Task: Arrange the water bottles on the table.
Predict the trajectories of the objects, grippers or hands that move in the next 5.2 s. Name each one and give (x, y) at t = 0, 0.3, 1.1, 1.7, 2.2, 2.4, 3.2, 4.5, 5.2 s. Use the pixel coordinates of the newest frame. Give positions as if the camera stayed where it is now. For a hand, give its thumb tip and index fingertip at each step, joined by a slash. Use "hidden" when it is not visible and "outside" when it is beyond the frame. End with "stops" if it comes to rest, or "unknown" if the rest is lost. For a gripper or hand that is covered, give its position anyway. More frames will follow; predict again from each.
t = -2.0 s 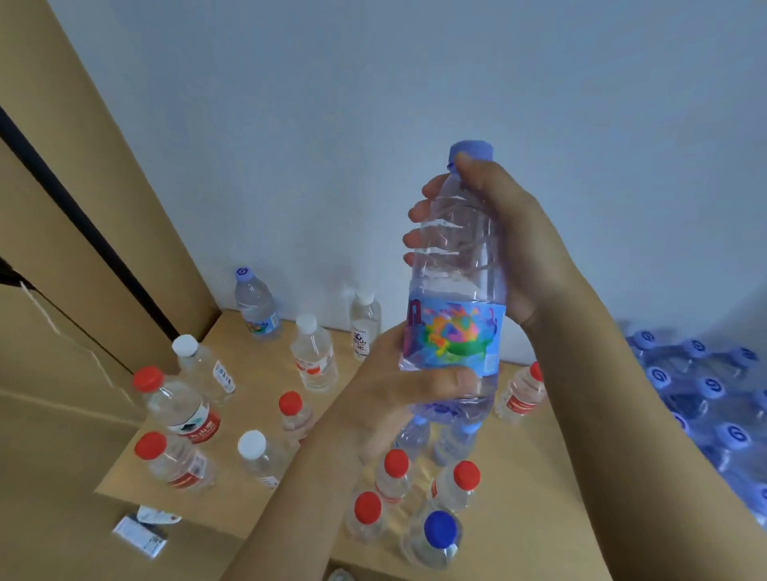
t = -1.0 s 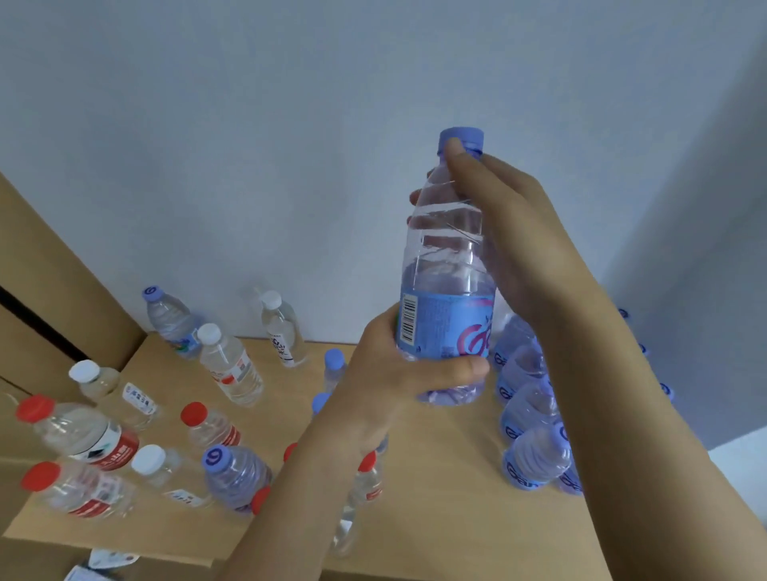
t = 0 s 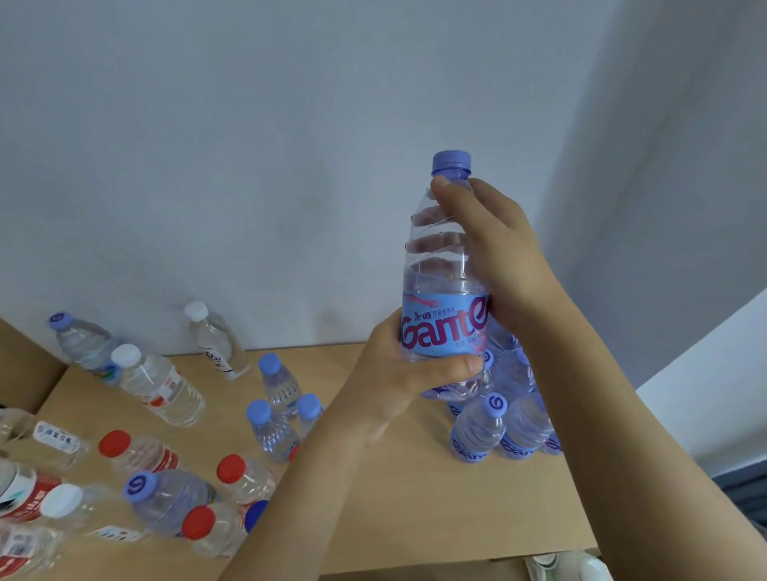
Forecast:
Ganten water bottle with purple cap: (446, 278) (492, 296) (612, 431) (625, 482) (609, 464) (609, 460) (613, 450) stops
left hand: (477, 367)/(471, 327) (515, 385)/(500, 340) (601, 514)/(588, 447) (616, 537)/(589, 472) (599, 508)/(565, 463) (602, 507)/(561, 460) (514, 448)/(484, 406) outside outside
right hand: (435, 184)/(425, 202) (474, 203)/(466, 219) (600, 374)/(584, 372) (624, 467)/(614, 446) (610, 462)/(602, 435) (609, 463)/(598, 429) (494, 370)/(487, 339) (3, 338)/(18, 307) (57, 354)/(91, 324)

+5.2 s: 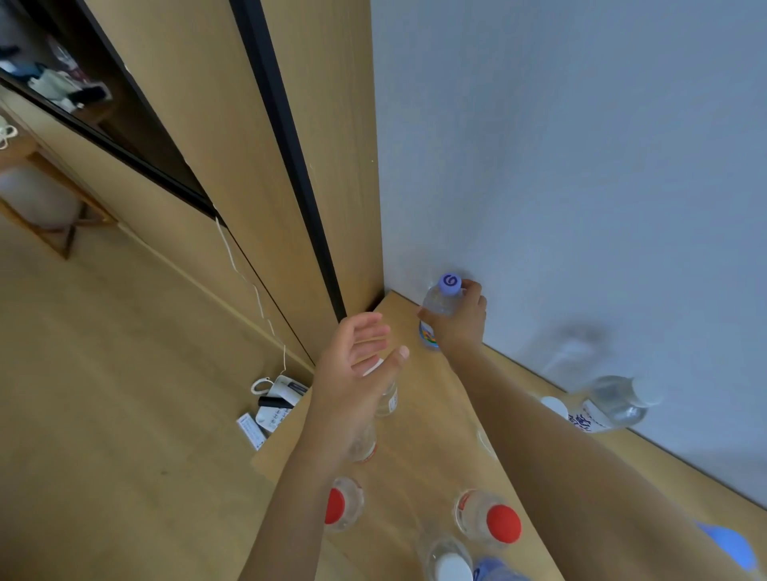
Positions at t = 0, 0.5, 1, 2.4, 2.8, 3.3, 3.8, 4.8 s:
Ganten water bottle with purple cap: (440, 310) (450, 315) (589, 387) outside outside outside outside outside
left hand: (404, 349)/(386, 316) (423, 376)/(400, 335) (617, 506)/(563, 405) unknown
right hand: (419, 308)/(454, 287) (440, 303)/(464, 271) (628, 383)/(648, 334) unknown

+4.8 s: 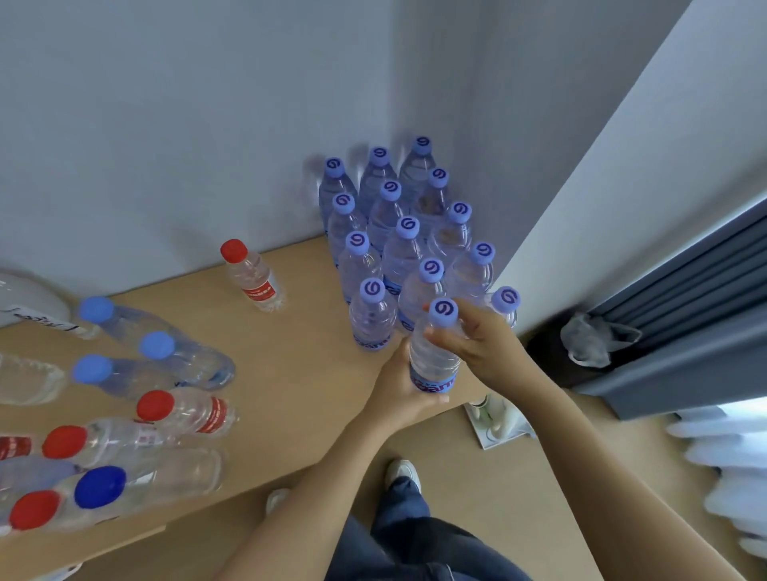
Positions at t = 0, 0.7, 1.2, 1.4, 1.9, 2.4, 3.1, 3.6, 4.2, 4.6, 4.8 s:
Ganten water bottle with purple cap: (30, 477) (30, 477) (30, 477) (30, 477) (30, 477) (30, 477) outside outside outside outside outside
left hand: (451, 395)/(432, 341) (442, 373)/(427, 354) (428, 370)/(414, 340) (378, 354)/(358, 322) (7, 439)/outside outside outside outside outside outside outside
right hand: (425, 325)/(427, 320) (441, 339)/(444, 315) (418, 316)/(430, 279) (374, 305)/(382, 266) (19, 392)/(25, 338) outside outside outside outside outside outside

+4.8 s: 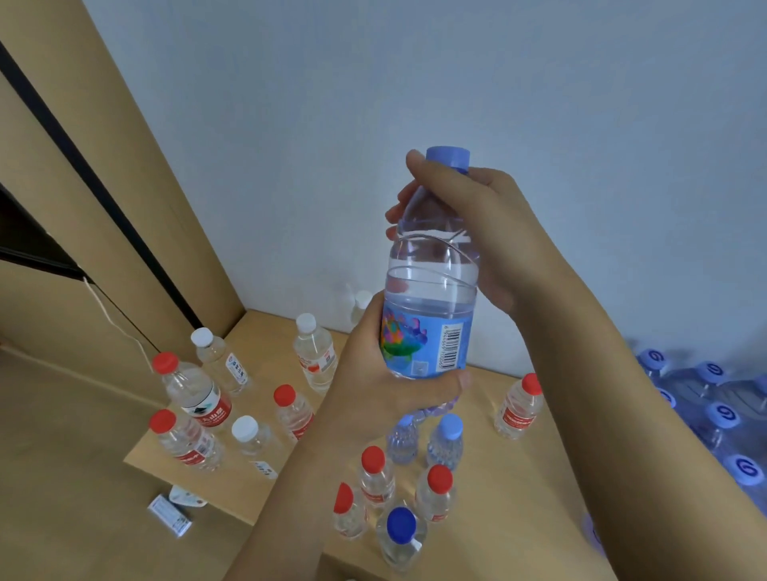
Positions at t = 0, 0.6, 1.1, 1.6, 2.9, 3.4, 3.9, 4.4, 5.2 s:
Ganten water bottle with purple cap: (431, 285) (452, 278) (484, 260) (508, 280) (632, 549) outside outside outside outside
left hand: (463, 382)/(426, 307) (476, 364)/(443, 301) (502, 358)/(483, 302) (523, 379)/(520, 327) outside/(623, 555) outside outside outside (415, 406)/(410, 379)
right hand: (410, 167)/(403, 204) (434, 165)/(435, 191) (478, 151)/(477, 179) (512, 175)/(495, 196) (640, 523)/(642, 504) outside outside outside/(694, 560) (463, 418)/(486, 376)

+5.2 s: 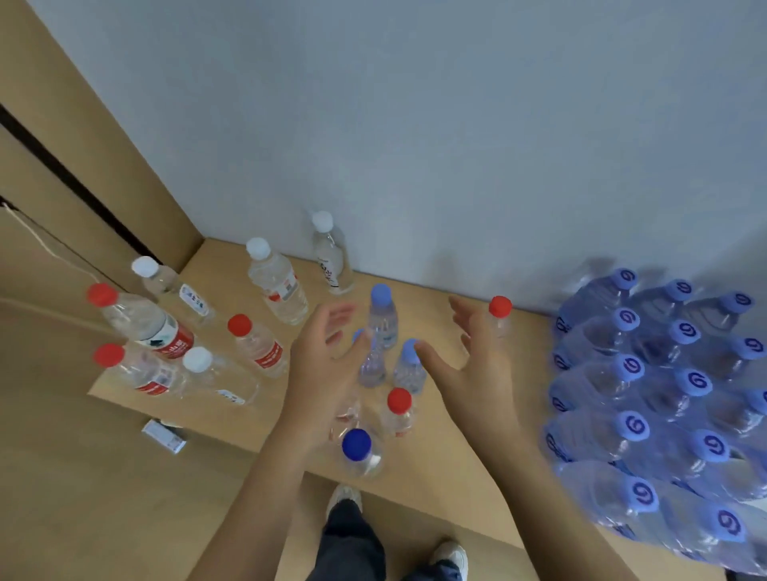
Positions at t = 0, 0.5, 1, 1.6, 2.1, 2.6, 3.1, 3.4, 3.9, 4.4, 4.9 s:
white-capped bottle with red and white label: (277, 283) (277, 283) (287, 283) (340, 214) (467, 194) (554, 226) (540, 284) (530, 286) (530, 283) (536, 281) (536, 281)
left hand: (369, 331)/(362, 303) (222, 290)/(203, 269) (243, 286)/(229, 262) (331, 239)/(346, 231) (472, 229)/(475, 216) (547, 266)/(546, 237) (533, 310)/(534, 288) (524, 315)/(524, 295) (522, 315)/(504, 292) (467, 250)/(457, 240) (309, 257)/(302, 246)
right hand: (419, 342)/(446, 299) (261, 278)/(291, 238) (251, 283)/(281, 257) (311, 146)/(319, 160) (474, 117)/(462, 128) (560, 207)/(563, 173) (543, 287)/(550, 254) (531, 282)/(535, 258) (527, 283)/(555, 256) (503, 207)/(530, 182) (335, 232)/(356, 205)

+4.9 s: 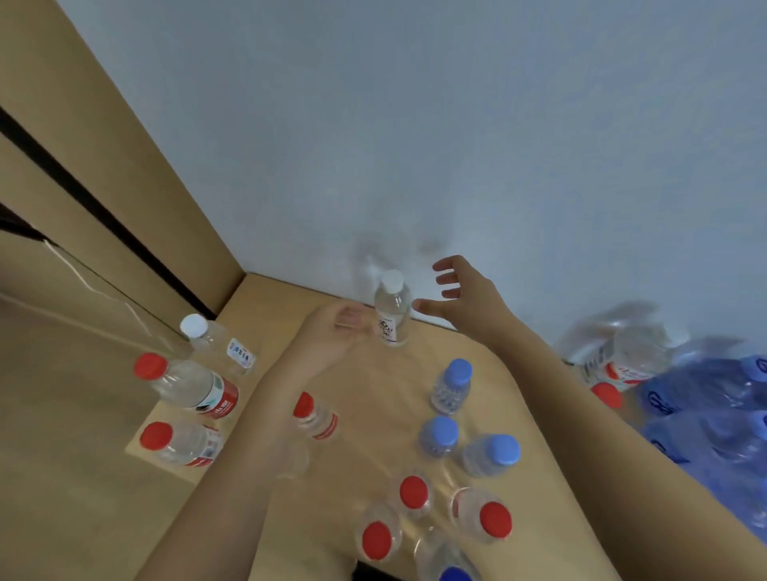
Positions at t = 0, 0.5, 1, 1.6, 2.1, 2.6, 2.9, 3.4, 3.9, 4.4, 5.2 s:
white-capped bottle with blue calligraphy label: (392, 308) (392, 309) (406, 295) (498, 297) (578, 302) (578, 338) (575, 343) (577, 338) (581, 343) (579, 351) (579, 351)
left hand: (380, 329)/(369, 312) (351, 336)/(343, 311) (425, 348)/(418, 311) (524, 354)/(507, 330) (582, 350)/(559, 314) (568, 382)/(560, 345) (563, 382)/(557, 344) (572, 373)/(557, 344) (565, 382)/(551, 350) (501, 315)/(485, 291) (187, 411)/(175, 392)
right hand: (411, 301)/(432, 267) (372, 313)/(395, 287) (400, 237)/(401, 229) (523, 207)/(501, 218) (620, 263)/(611, 243) (579, 334)/(591, 301) (580, 345)/(591, 330) (582, 342)/(594, 323) (595, 336)/(605, 310) (577, 292)/(591, 260) (255, 372)/(267, 331)

